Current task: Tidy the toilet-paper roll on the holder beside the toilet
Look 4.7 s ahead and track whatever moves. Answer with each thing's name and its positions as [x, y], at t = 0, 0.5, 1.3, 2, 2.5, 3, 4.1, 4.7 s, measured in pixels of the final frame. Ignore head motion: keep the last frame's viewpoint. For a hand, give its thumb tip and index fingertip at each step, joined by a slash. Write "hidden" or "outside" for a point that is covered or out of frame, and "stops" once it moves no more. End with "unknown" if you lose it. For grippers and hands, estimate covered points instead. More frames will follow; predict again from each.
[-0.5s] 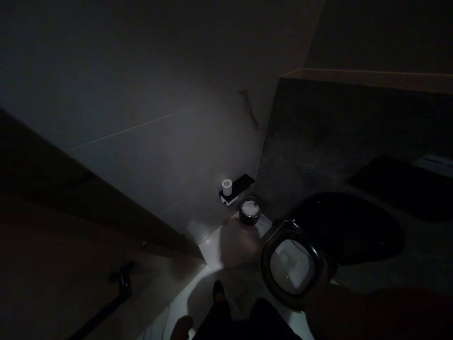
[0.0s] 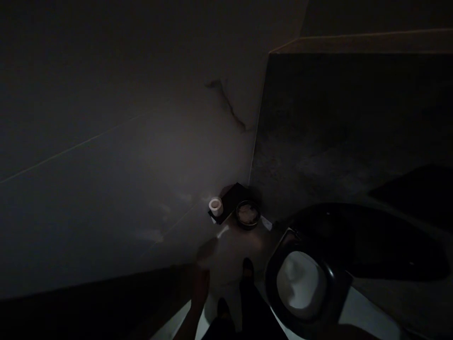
white toilet-paper roll: [216, 206] [217, 206] [262, 212] [253, 202] [247, 196] stops

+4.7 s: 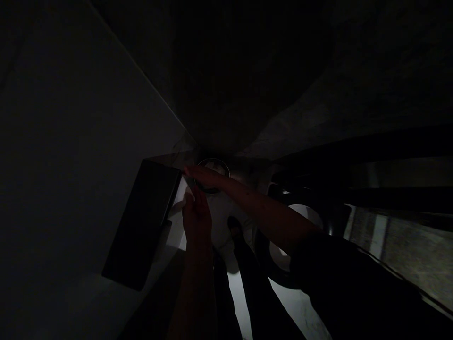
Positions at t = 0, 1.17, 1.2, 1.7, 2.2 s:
left hand: [188, 194]/[189, 188] [144, 267]/[154, 260] [138, 268]/[151, 259] [139, 276]/[148, 269] [178, 279]/[177, 277]
right hand: [180, 168]/[178, 178] [196, 173]/[195, 176] [200, 173]/[200, 179] [155, 247]/[161, 249] [175, 240]/[183, 240]

